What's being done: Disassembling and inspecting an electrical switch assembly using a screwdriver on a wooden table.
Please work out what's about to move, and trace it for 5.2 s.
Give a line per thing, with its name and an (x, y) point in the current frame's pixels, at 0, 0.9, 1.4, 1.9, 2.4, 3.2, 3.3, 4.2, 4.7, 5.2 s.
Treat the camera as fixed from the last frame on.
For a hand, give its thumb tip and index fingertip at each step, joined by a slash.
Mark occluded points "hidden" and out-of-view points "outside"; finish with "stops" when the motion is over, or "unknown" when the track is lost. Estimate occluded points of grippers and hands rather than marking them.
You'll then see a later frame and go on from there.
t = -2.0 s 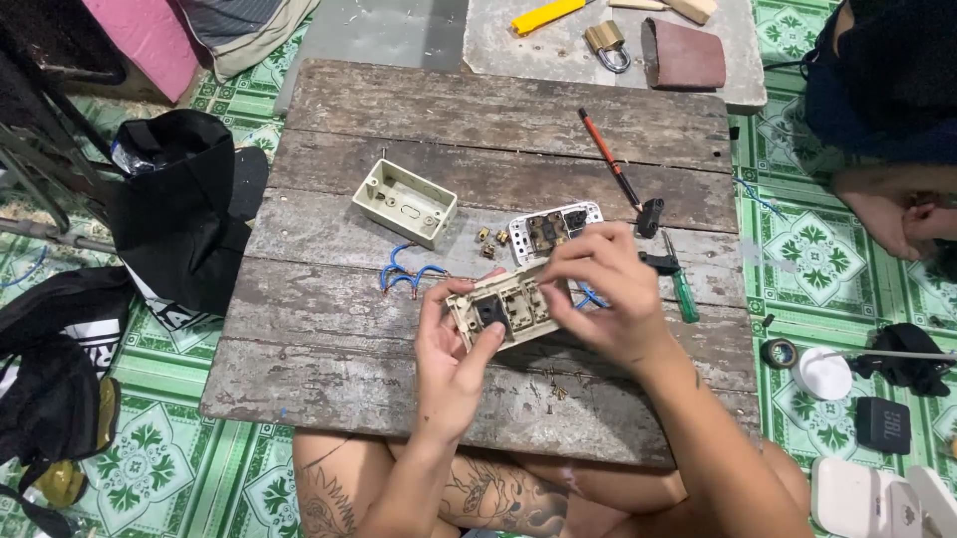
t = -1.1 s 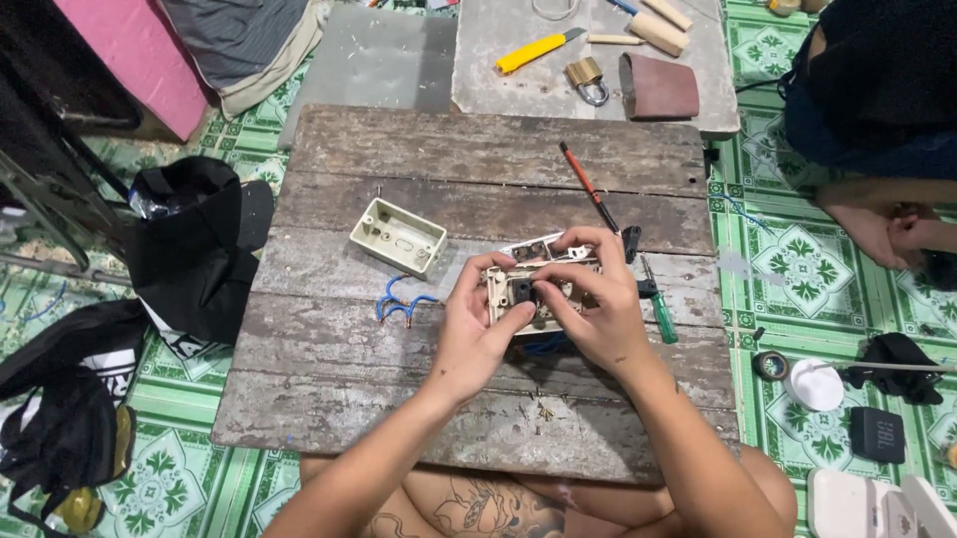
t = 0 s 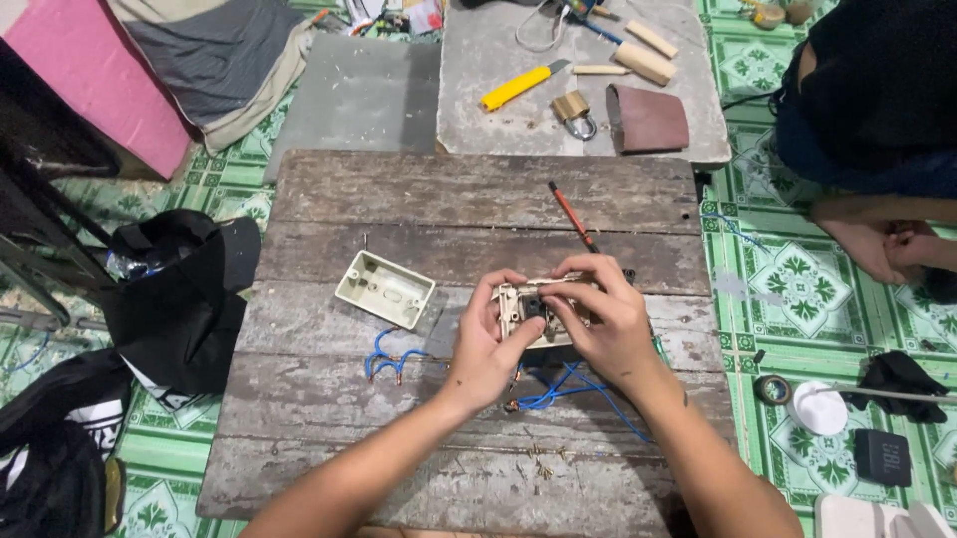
green-handled screwdriver: (658, 344) (663, 352) (611, 272) (605, 295) (590, 293) (574, 294) (570, 297) (562, 297) (565, 292) (564, 302)
left hand: (536, 318)/(518, 275) (551, 331)/(534, 287) (546, 332)/(535, 282) (540, 324)/(531, 279) (551, 335)/(542, 287) (553, 338)/(546, 289) (549, 331)/(544, 292) (542, 330)/(537, 285) stops
right hand: (546, 293)/(543, 291) (661, 370)/(668, 343) (609, 277)/(629, 261) (600, 292)/(615, 267) (577, 290)/(585, 266) (568, 295)/(561, 268) (587, 300)/(571, 262) (578, 303)/(568, 278) (576, 300)/(569, 269) (556, 311)/(567, 287)

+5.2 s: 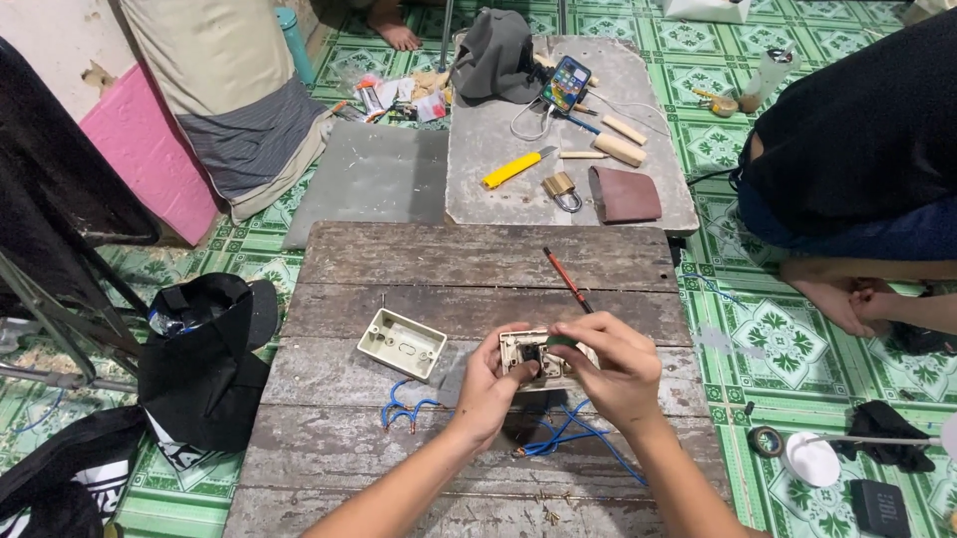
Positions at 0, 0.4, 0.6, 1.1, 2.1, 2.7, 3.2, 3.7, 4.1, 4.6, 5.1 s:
cream switch plate with black module: (546, 359) (486, 301) (478, 294) (480, 297) (523, 328) stops
green-handled screwdriver: (558, 344) hidden hidden hidden hidden (551, 364) stops
left hand: (540, 367)/(532, 328) (479, 316)/(463, 285) (464, 316)/(449, 283) (473, 312)/(453, 276) (502, 340)/(487, 303) (509, 343)/(495, 307) stops
right hand: (551, 349)/(559, 326) (516, 375)/(498, 366) (501, 401)/(489, 390) (490, 407)/(494, 407) (528, 355)/(523, 349) (533, 356)/(527, 347) (535, 356)/(528, 349) (534, 354)/(524, 350) (531, 354)/(519, 349) (534, 358)/(524, 352) (533, 357)/(520, 337)

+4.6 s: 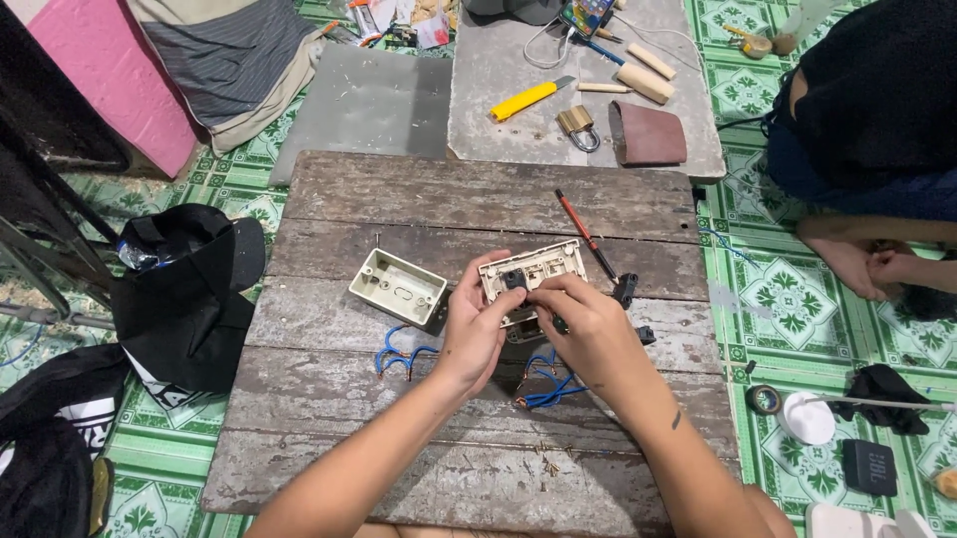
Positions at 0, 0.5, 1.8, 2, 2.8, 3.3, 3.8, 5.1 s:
green-handled screwdriver: (559, 323) (562, 320) (602, 292) (617, 280) (568, 299) (567, 293) (561, 294) (561, 288)
left hand: (514, 292)/(500, 252) (513, 292)/(498, 253) (518, 286)/(507, 252) (514, 289)/(506, 257) (529, 294)/(521, 259) (524, 292)/(516, 260) (531, 299)/(519, 263) (530, 291)/(522, 255)
right hand: (540, 306)/(531, 299) (539, 305)/(527, 282) (590, 297)/(556, 268) (609, 281)/(600, 245) (548, 298)/(545, 272) (548, 291)/(546, 269) (541, 293)/(549, 275) (559, 286)/(555, 264)

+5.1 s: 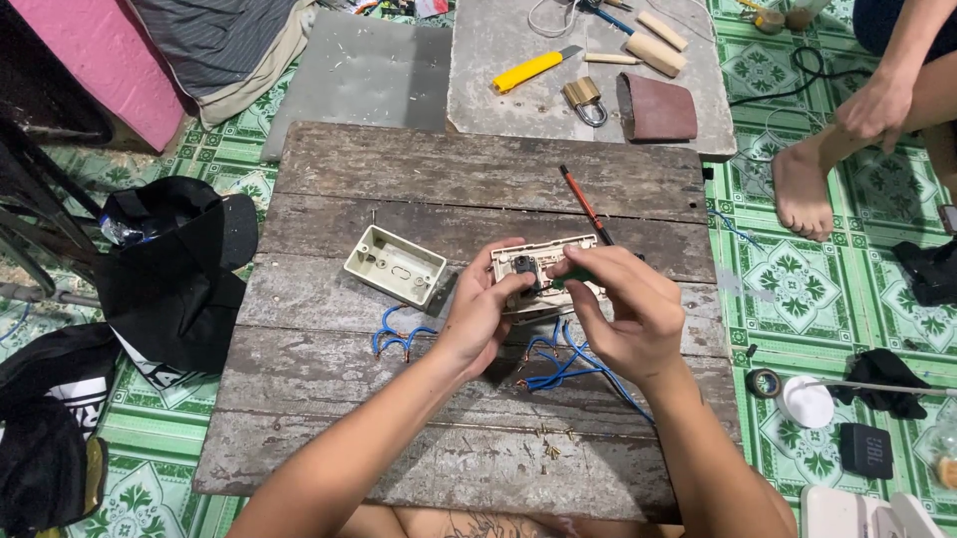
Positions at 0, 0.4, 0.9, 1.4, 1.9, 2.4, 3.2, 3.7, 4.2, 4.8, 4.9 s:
cream switch plate with black module: (546, 273) (545, 274) (542, 269) (539, 269) (536, 266) (538, 267) (528, 252) stops
green-handled screwdriver: (568, 276) (590, 277) (563, 295) (550, 294) stops
left hand: (534, 279)/(525, 241) (520, 276)/(514, 242) (519, 278)/(510, 244) (511, 283)/(508, 245) (508, 278)/(501, 242) (511, 277)/(502, 239) (526, 273)/(511, 229) (520, 267)/(507, 222) (499, 252)/(483, 217) (506, 258)/(488, 217) (508, 258)/(490, 216)
right hand: (566, 274)/(563, 251) (596, 270)/(593, 245) (545, 291)/(534, 279) (543, 293)/(528, 272) (541, 288)/(528, 267) (542, 292)/(526, 274) (533, 284)/(531, 273) (529, 275)/(527, 272) (532, 270)/(520, 260) (532, 272)/(526, 271) (532, 272)/(525, 271)

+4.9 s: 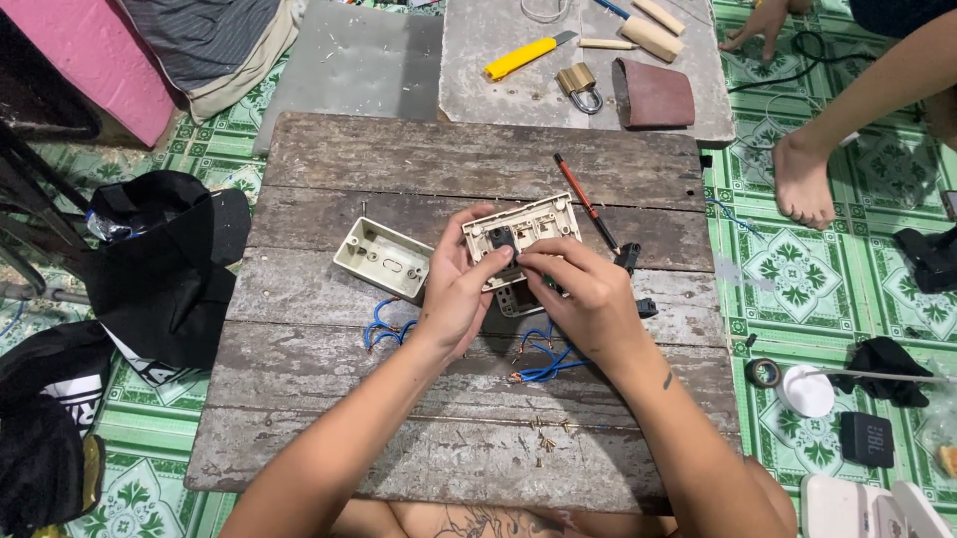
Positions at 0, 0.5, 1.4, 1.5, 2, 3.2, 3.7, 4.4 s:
cream switch plate with black module: (522, 241) (522, 246) (526, 249) (526, 249) (526, 249) (533, 258) (539, 265) (498, 225)
left hand: (501, 249)/(483, 207) (511, 253)/(492, 212) (514, 257)/(496, 215) (512, 257)/(496, 215) (515, 256)/(497, 215) (523, 265)/(508, 224) (527, 272)/(515, 226) (480, 234)/(464, 191)
right hand: (526, 263)/(519, 262) (527, 267)/(522, 264) (533, 274)/(527, 266) (533, 275)/(527, 266) (533, 273)/(527, 265) (536, 280)/(529, 271) (540, 287)/(535, 277) (516, 340)/(513, 334)

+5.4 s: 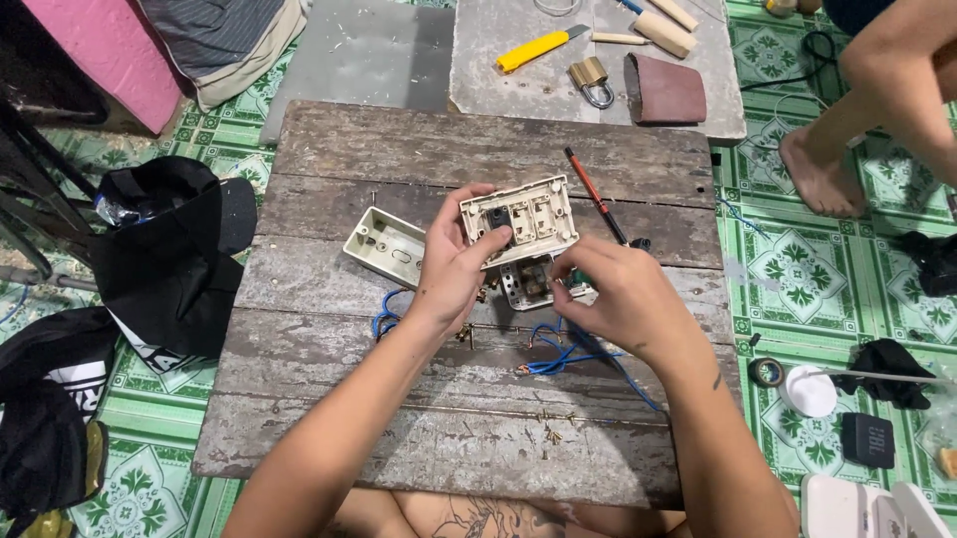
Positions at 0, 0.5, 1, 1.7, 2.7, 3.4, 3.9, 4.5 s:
cream switch plate with black module: (519, 221) (536, 235) (540, 236) (536, 234) (538, 235) (546, 250) (550, 258) (551, 261)
green-handled screwdriver: (577, 279) (593, 266) (571, 278) (565, 278) (574, 272) (588, 248) (576, 251) (579, 251)
left hand: (506, 231)/(490, 188) (530, 247)/(515, 200) (532, 248)/(517, 203) (528, 245)/(513, 199) (532, 249)/(517, 205) (537, 255)/(524, 215) (545, 261)/(531, 217) (543, 265)/(533, 219)
right hand: (557, 288)/(558, 279) (564, 252)/(555, 254) (538, 263)/(534, 263) (535, 262)/(531, 264) (538, 261)/(532, 257) (583, 247)/(595, 208) (568, 255)/(579, 220) (561, 256)/(574, 226)

